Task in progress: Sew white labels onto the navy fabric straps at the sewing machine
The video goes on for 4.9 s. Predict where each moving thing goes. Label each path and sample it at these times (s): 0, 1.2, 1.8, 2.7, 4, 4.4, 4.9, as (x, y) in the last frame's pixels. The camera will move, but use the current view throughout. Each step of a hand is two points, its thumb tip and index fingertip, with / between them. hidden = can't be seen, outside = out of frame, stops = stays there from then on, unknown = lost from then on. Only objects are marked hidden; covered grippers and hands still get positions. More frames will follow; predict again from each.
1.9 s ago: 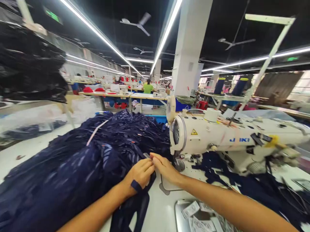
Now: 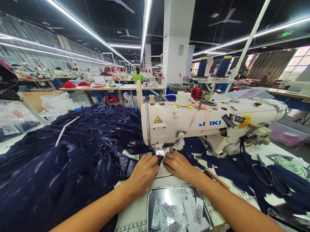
navy fabric strap: (158, 160) (156, 166) (155, 163) (155, 160) (154, 160) (151, 158) (152, 157)
left hand: (154, 168)/(155, 175) (151, 183)/(156, 177) (150, 179)/(155, 178) (154, 172)/(158, 168) (154, 167)/(155, 160) (154, 165)/(153, 153) (148, 168)/(155, 163)
right hand: (164, 164)/(166, 165) (160, 160)/(160, 163) (161, 162)/(160, 164) (163, 160)/(156, 159) (162, 156)/(155, 154) (158, 165)/(155, 161) (161, 160)/(156, 160)

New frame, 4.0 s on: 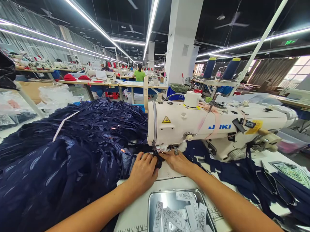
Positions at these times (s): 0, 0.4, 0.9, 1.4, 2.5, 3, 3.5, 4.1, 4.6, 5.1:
navy fabric strap: (156, 160) (153, 158) (154, 157) (154, 157) (154, 156) (148, 152) (144, 148) (145, 148) (146, 147) (146, 146)
left hand: (156, 168)/(157, 160) (156, 166)/(155, 153) (150, 168)/(157, 163) (147, 173)/(158, 165) (144, 164)/(156, 161) (149, 158)/(148, 160) (144, 156)/(149, 153) (148, 157)/(151, 153) (148, 156)/(151, 153) (149, 154)/(151, 151)
right hand: (164, 157)/(157, 155) (160, 165)/(157, 161) (164, 161)/(158, 160) (163, 164)/(157, 162) (162, 164)/(157, 159) unknown

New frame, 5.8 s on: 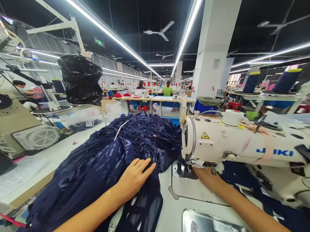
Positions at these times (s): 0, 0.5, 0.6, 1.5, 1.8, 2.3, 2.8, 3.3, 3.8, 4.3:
navy fabric strap: (149, 184) (161, 204) (172, 206) (194, 166) (190, 178) (192, 181) (191, 182) (190, 176) stops
left hand: (145, 172)/(155, 166) (162, 204)/(166, 211) (171, 199)/(173, 208) (198, 183)/(198, 184) (188, 195)/(196, 191) (183, 195)/(193, 192) (186, 197)/(191, 195) (186, 192)/(192, 192) (189, 190)/(193, 186) (191, 187)/(193, 183)
right hand: (198, 170)/(190, 168) (218, 177)/(218, 182) (219, 178)/(219, 182) (224, 175)/(224, 176) (208, 177)/(202, 179) (199, 183)/(200, 183) (194, 176)/(194, 180) (195, 176)/(194, 179) (197, 176)/(190, 174) (200, 176)/(190, 171)

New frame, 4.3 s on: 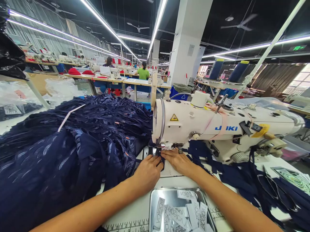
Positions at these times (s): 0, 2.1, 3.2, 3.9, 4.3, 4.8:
navy fabric strap: (160, 159) (160, 147) (156, 154) (157, 153) (149, 148) (148, 144)
left hand: (160, 170)/(162, 165) (166, 155)/(171, 153) (147, 167)/(159, 161) (147, 160)/(158, 158) (151, 157)/(151, 158) (147, 153)/(152, 151)
right hand: (168, 158)/(160, 155) (161, 157)/(158, 154) (164, 162)/(158, 161) (164, 161)/(159, 155) (163, 148)/(160, 149) (163, 153)/(161, 155)

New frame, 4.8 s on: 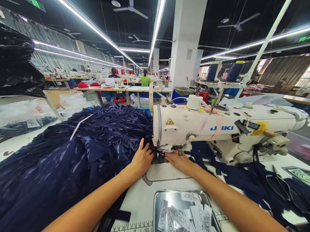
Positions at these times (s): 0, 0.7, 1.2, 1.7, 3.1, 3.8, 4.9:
navy fabric strap: hidden hidden hidden (124, 193) (162, 167) (161, 163) (162, 160)
left hand: (150, 157)/(155, 154) (151, 154)/(156, 153) (146, 175)/(146, 177) (118, 204)/(121, 211) (155, 183)/(163, 177) (153, 179)/(162, 178) (160, 173)/(164, 169)
right hand: (166, 157)/(164, 158) (165, 156)/(164, 156) (166, 157)/(165, 158) (170, 164)/(165, 161) (166, 162)/(166, 166) (166, 165)/(164, 167) (170, 160)/(163, 159)

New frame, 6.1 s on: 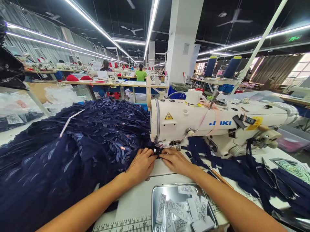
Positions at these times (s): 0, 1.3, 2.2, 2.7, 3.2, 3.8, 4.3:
navy fabric strap: (157, 153) (158, 153) (148, 145) (150, 147) (150, 145) hidden hidden
left hand: (152, 161)/(158, 158) (149, 161)/(158, 158) (146, 156)/(150, 151) (146, 154)/(154, 148) (149, 150)/(154, 147) (101, 157)/(114, 145) (42, 200)/(64, 197)
right hand: (163, 160)/(158, 157) (164, 159)/(158, 158) (164, 151)/(160, 151) (163, 153)/(160, 152) (163, 151)/(161, 153) (163, 153)/(161, 154) (158, 177)/(150, 178)

